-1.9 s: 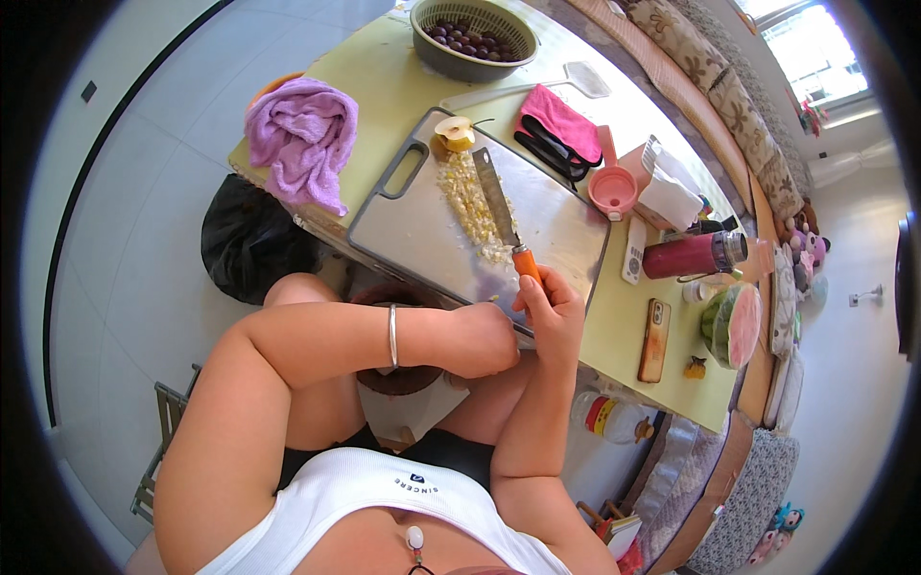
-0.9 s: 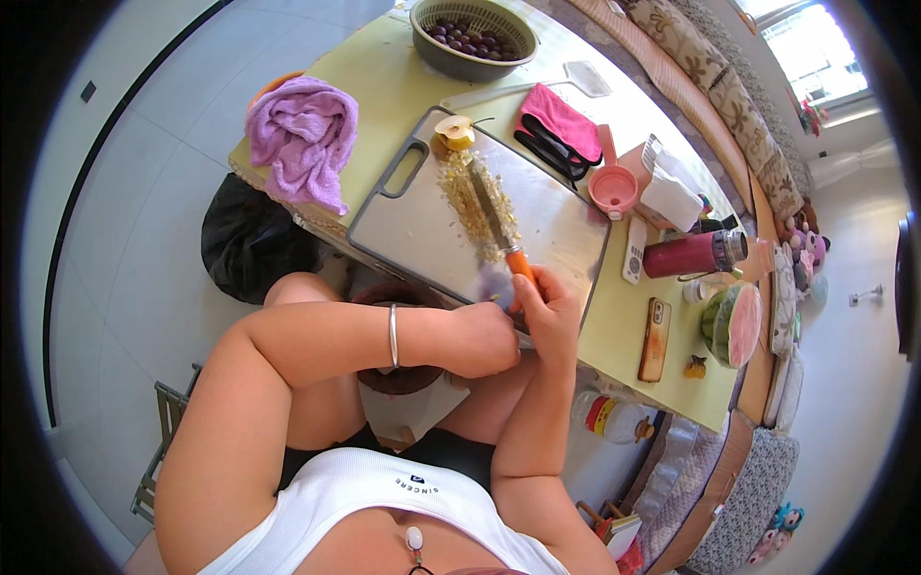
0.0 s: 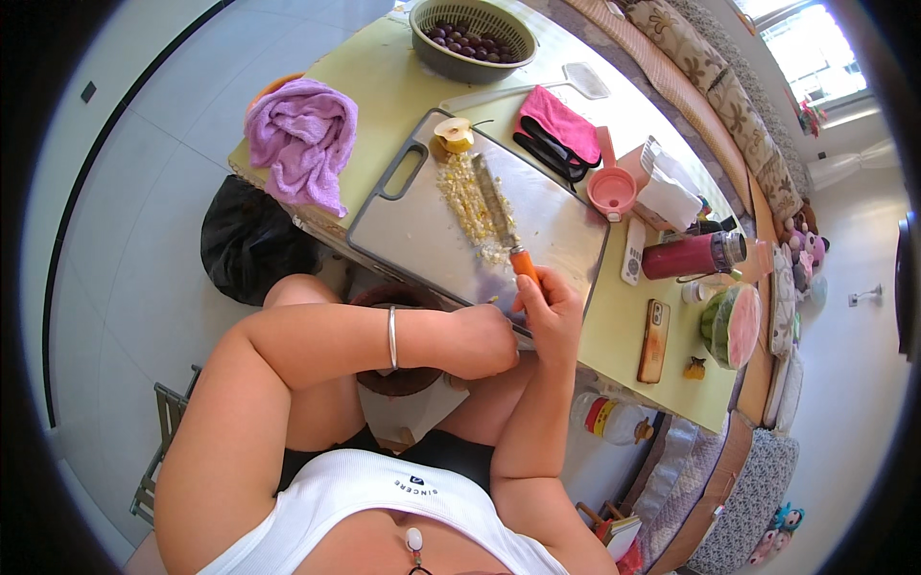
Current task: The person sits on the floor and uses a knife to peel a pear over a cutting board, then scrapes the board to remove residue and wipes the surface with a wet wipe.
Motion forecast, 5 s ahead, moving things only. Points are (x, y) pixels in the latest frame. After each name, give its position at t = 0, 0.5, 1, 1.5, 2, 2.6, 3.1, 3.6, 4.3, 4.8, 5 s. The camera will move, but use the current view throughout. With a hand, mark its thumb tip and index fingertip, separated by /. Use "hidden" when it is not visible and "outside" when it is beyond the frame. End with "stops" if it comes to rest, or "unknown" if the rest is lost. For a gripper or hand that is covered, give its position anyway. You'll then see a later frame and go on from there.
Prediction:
orange-handled knife: (504, 221) (501, 222) (494, 227) (495, 222) (493, 226) (492, 224) (497, 219) (496, 222) (522, 214) (501, 221) (504, 219)

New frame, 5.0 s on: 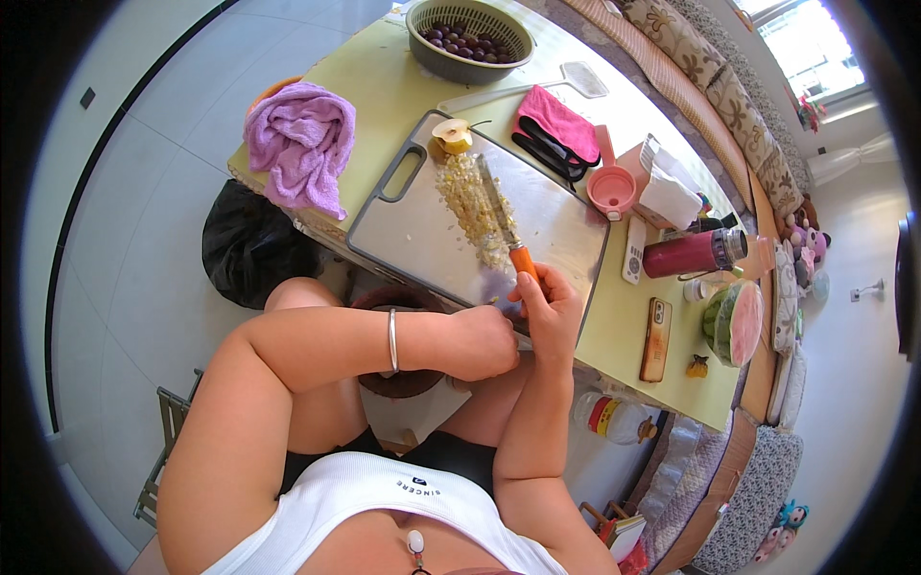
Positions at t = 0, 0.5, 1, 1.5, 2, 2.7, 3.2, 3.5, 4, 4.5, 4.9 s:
orange-handled knife: (505, 220) (496, 222) (499, 218) (487, 226) (496, 219) (488, 225) (483, 226) (488, 224) (516, 215) (501, 220) (495, 219)

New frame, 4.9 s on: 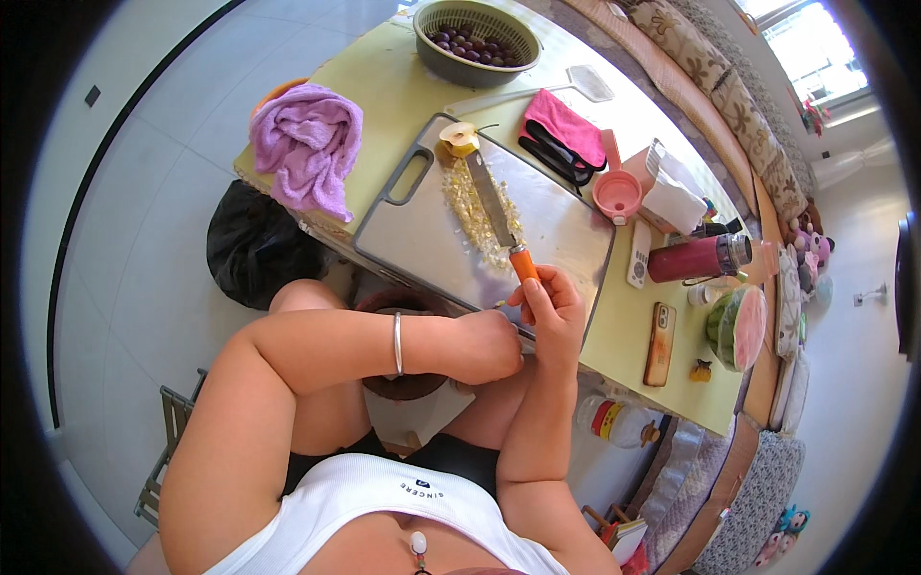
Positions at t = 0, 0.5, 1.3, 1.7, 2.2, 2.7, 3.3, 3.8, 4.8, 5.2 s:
orange-handled knife: (501, 223) (494, 228) (488, 228) (490, 229) (496, 228) (502, 223) (509, 223) (517, 221) (517, 225) (523, 221)
right hand: (526, 278)/(524, 269) (521, 279)/(521, 269) (520, 283)/(520, 272) (522, 281)/(520, 270) (527, 278)/(524, 269) (528, 279)/(526, 270) (533, 277)/(531, 268) (536, 276)/(534, 268) (540, 274)/(538, 266) (547, 274)/(543, 267)

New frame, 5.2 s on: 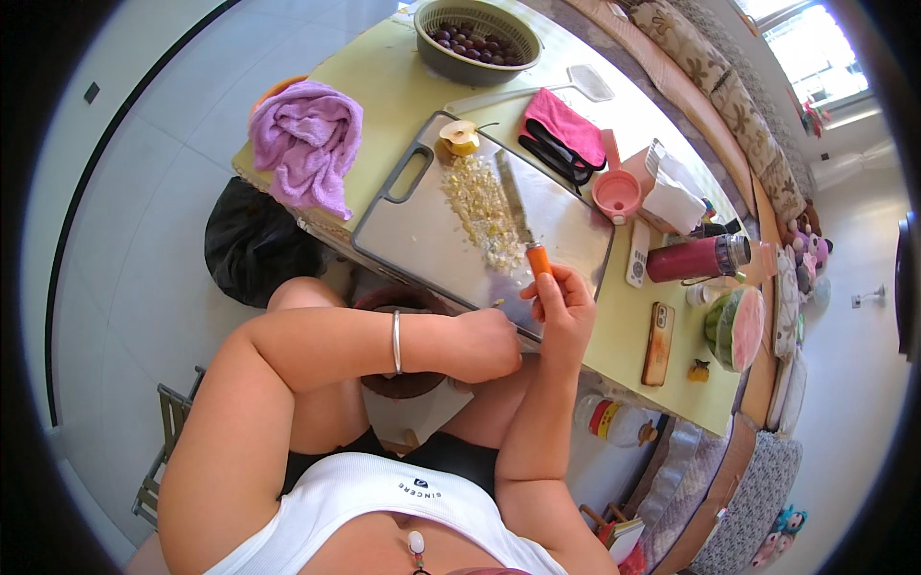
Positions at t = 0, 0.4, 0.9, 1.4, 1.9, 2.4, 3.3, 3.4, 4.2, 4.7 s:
orange-handled knife: (522, 220) (542, 218) (534, 223) (519, 224) (525, 217) (508, 223) (495, 230) (495, 230) (507, 227) (519, 222)
right hand: (546, 273)/(542, 266) (553, 270)/(546, 268) (551, 269)/(544, 266) (545, 271)/(538, 266) (544, 274)/(537, 267) (536, 277)/(531, 267) (527, 284)/(522, 272) (526, 284)/(522, 272) (538, 275)/(532, 270) (548, 272)/(540, 267)

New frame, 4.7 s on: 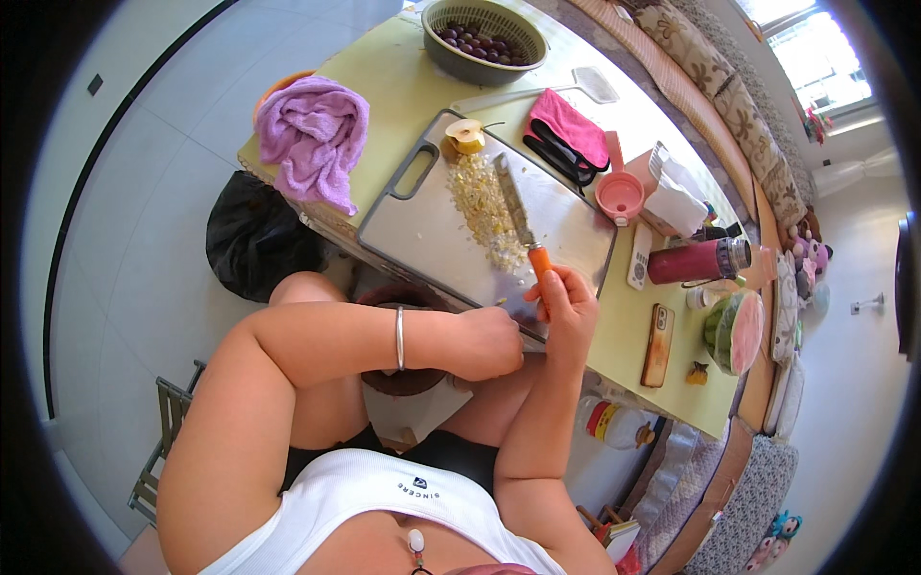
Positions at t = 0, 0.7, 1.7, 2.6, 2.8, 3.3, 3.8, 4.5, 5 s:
orange-handled knife: (522, 221) (520, 224) (526, 222) (523, 222) (521, 225) (539, 218) (526, 222) (543, 220) (516, 223)
left hand: (489, 365)/(484, 360) (488, 366)/(485, 360) (489, 363)/(486, 359) (491, 365)/(486, 359) (492, 365)/(486, 359) (490, 364)/(486, 359) (490, 366)/(487, 359) (490, 364)/(486, 358) (519, 352)/(520, 345)

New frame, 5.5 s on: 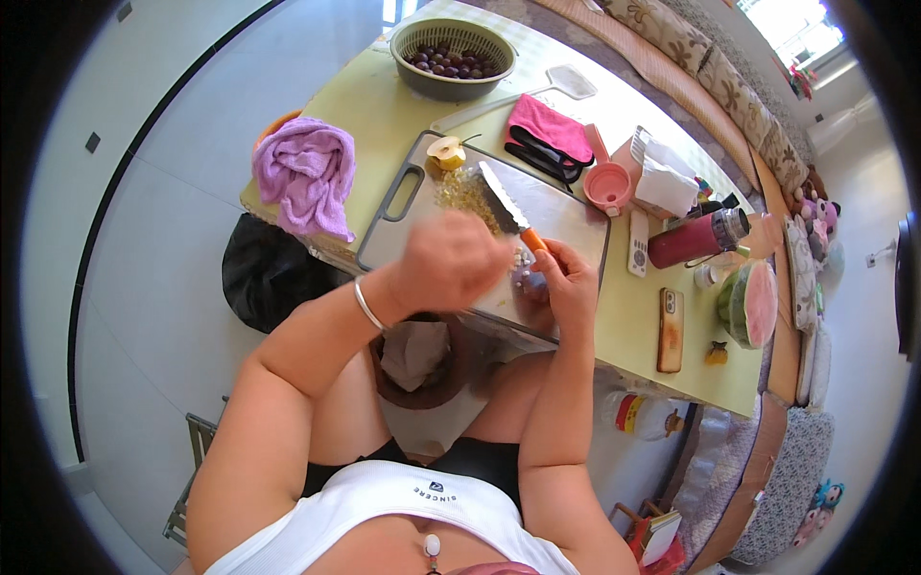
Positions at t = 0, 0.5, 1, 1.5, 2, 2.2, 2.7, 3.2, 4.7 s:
orange-handled knife: (515, 216) (524, 206) (518, 198) (492, 201) (508, 206) (506, 207) (571, 233) (531, 230) (485, 252)
cut pear piece with stem: (446, 152) (447, 153) (447, 150) (431, 137) stops
heap of minced pear: (471, 203) (471, 203) (471, 203) (471, 203) (471, 203) (471, 203) (471, 203) (471, 203) (463, 234)
left hand: (500, 252)/(507, 243) (441, 172)/(435, 121) (448, 167)/(442, 115) (432, 149)/(404, 111) (424, 140)/(398, 115) (426, 151)/(416, 137) (459, 201)/(450, 162) (461, 204)/(451, 164) (308, 277)/(304, 263)
right hand: (541, 253)/(540, 242) (550, 244)/(545, 237) (543, 235)/(543, 224) (529, 239)/(531, 219) (548, 251)/(550, 232) (548, 245)/(551, 226) (592, 273)/(593, 262) (552, 281)/(552, 265) (469, 285)/(479, 266)

